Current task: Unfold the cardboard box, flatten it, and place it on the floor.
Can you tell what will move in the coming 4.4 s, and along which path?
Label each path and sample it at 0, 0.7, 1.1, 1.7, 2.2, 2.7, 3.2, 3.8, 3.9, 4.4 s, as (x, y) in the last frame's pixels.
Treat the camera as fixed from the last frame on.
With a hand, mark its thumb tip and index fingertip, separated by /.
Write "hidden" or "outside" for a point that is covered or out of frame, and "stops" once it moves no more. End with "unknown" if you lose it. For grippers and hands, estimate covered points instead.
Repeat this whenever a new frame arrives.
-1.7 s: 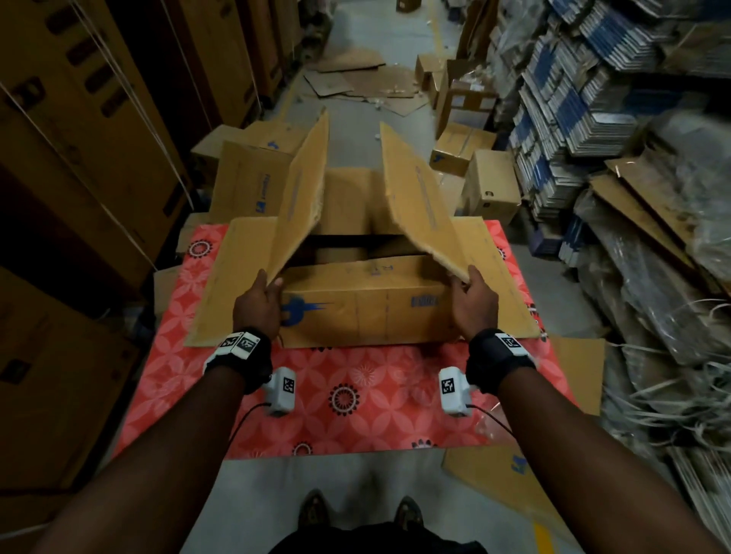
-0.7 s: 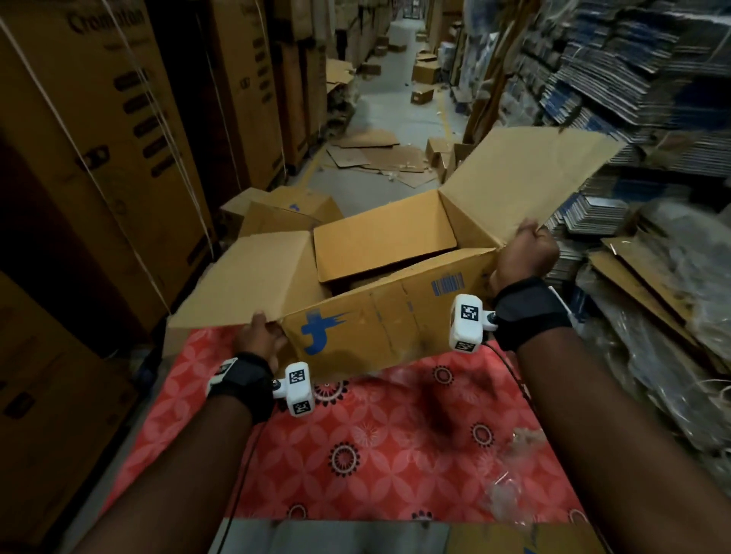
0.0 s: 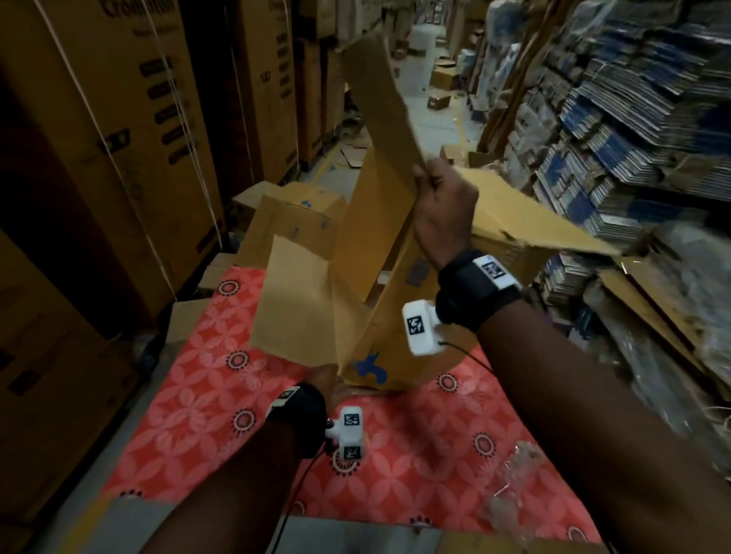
brown Flipkart cardboard box: (394, 268) (381, 261) (394, 265) (411, 279) (403, 283) (416, 253) (420, 275) (428, 265) (427, 262) (419, 253)
left hand: (338, 369)/(346, 373) (304, 292)/(291, 262) (306, 285)/(319, 250) (336, 299)/(374, 256) (355, 301)/(371, 266) (366, 228)/(382, 214) (342, 279)/(356, 259) (371, 299)/(354, 264) (382, 295)/(362, 256) (384, 264)/(368, 228)
right hand: (424, 167)/(418, 184) (320, 263)/(321, 255) (326, 275)/(331, 256) (420, 330)/(430, 268) (429, 310)/(432, 296) (469, 250)/(457, 240) (466, 313)/(484, 280) (466, 313)/(489, 293) (458, 312)/(485, 284) (464, 288)/(476, 275)

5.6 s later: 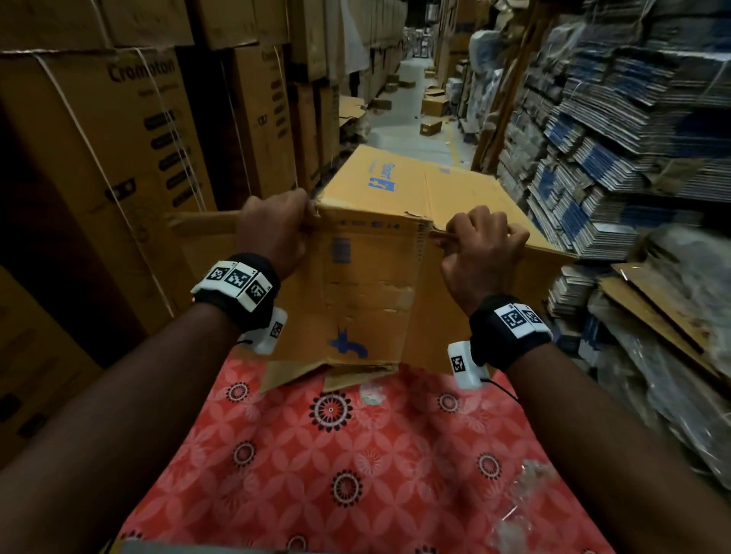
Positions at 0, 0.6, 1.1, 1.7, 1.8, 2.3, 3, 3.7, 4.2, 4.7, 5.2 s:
brown Flipkart cardboard box: (377, 246) (396, 264) (387, 256) (395, 173) (381, 206) (373, 283) (375, 345) (358, 388) (360, 372) (355, 357) (350, 352)
left hand: (305, 230)/(307, 219) (307, 305)/(305, 279) (318, 237)/(330, 211) (292, 193)/(305, 176) (296, 248)/(309, 235) (312, 351)/(315, 320) (311, 468)/(316, 416) (324, 482)/(318, 412) (333, 443)/(330, 404) (336, 322)/(322, 293) (333, 335)/(322, 305)
right hand: (458, 250)/(455, 234) (446, 278)/(436, 264) (472, 236)/(465, 220) (475, 202)/(466, 186) (452, 267)/(443, 245) (401, 357)/(399, 322) (382, 469)/(365, 429) (370, 473)/(372, 414) (376, 451)/(373, 409) (377, 355)/(385, 298) (367, 356)/(359, 303)

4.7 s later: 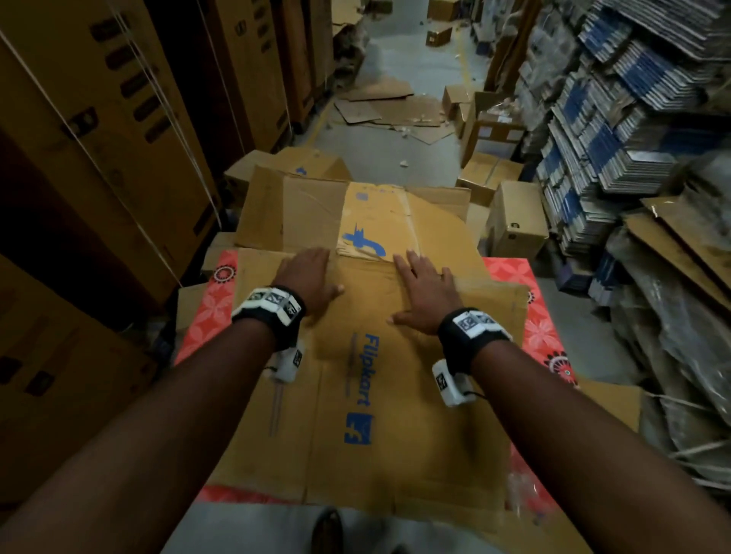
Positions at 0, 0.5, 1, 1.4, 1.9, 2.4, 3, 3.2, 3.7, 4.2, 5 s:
brown Flipkart cardboard box: (365, 320) (359, 312) (361, 307) (367, 303) (366, 283) (392, 241) (382, 298) (373, 292) (372, 261) (382, 287) (375, 293)
left hand: (343, 282)/(325, 247) (339, 293)/(325, 259) (342, 281)/(336, 280) (346, 264)/(346, 276) (364, 233)/(346, 242) (385, 187)/(369, 191) (367, 252)/(357, 256) (360, 260)/(357, 259) (371, 224)/(359, 231) (371, 263)/(363, 247) (343, 251)/(338, 250)
right hand: (390, 317)/(399, 252) (378, 315)/(367, 256) (381, 318)/(371, 272) (381, 321)/(371, 274) (382, 300)/(378, 236) (402, 273)/(417, 197) (380, 280)/(401, 243) (372, 287)/(393, 253) (375, 270)/(397, 230) (382, 308)/(402, 270) (373, 320)/(387, 280)

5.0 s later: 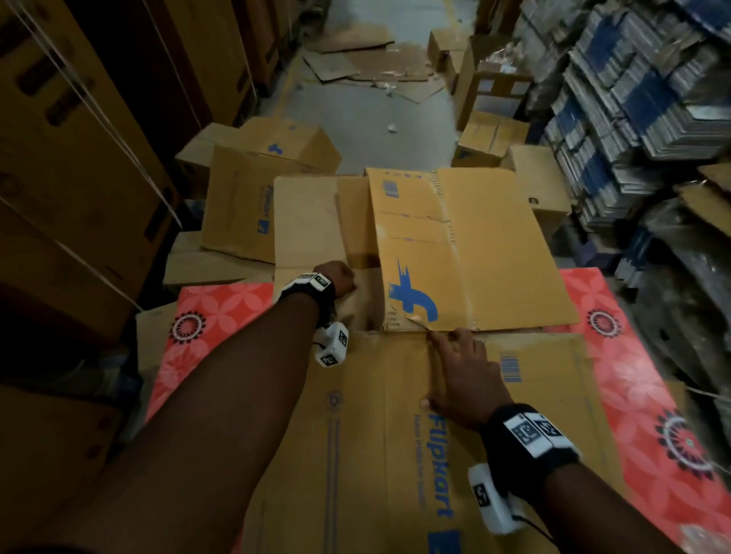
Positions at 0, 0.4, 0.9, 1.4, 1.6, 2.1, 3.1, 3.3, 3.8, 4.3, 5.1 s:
brown Flipkart cardboard box: (411, 348) (405, 347) (416, 336) (406, 350) (364, 373) (377, 388) (400, 474) (411, 509) outside hidden outside
left hand: (356, 282)/(347, 276) (361, 256)/(346, 258) (342, 243)/(340, 243) (256, 210)/(269, 198) (243, 199)/(249, 185) (313, 424)/(296, 380) outside outside outside unknown
right hand: (420, 403)/(433, 333) (411, 401)/(424, 337) (406, 379)/(359, 332) (420, 396)/(388, 337) (402, 447)/(384, 375) (405, 481)/(394, 403) outside outside outside unknown

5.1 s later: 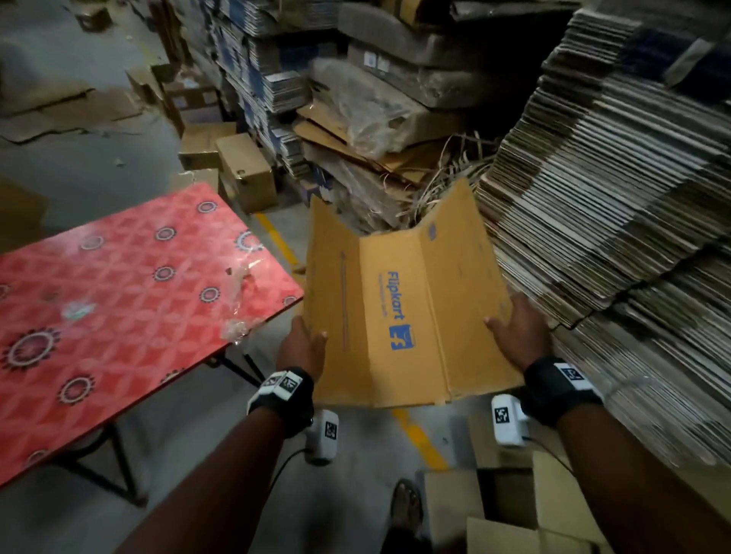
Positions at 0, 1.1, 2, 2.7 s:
brown Flipkart cardboard box: (397, 303) (369, 303) (348, 333) (350, 321)
left hand: (323, 331)/(310, 325) (328, 339)/(322, 339) (304, 381)/(297, 384) (314, 383)/(299, 381)
right hand: (487, 319)/(504, 304) (423, 316)/(434, 311) (396, 350)/(404, 346) (400, 359)/(415, 352)

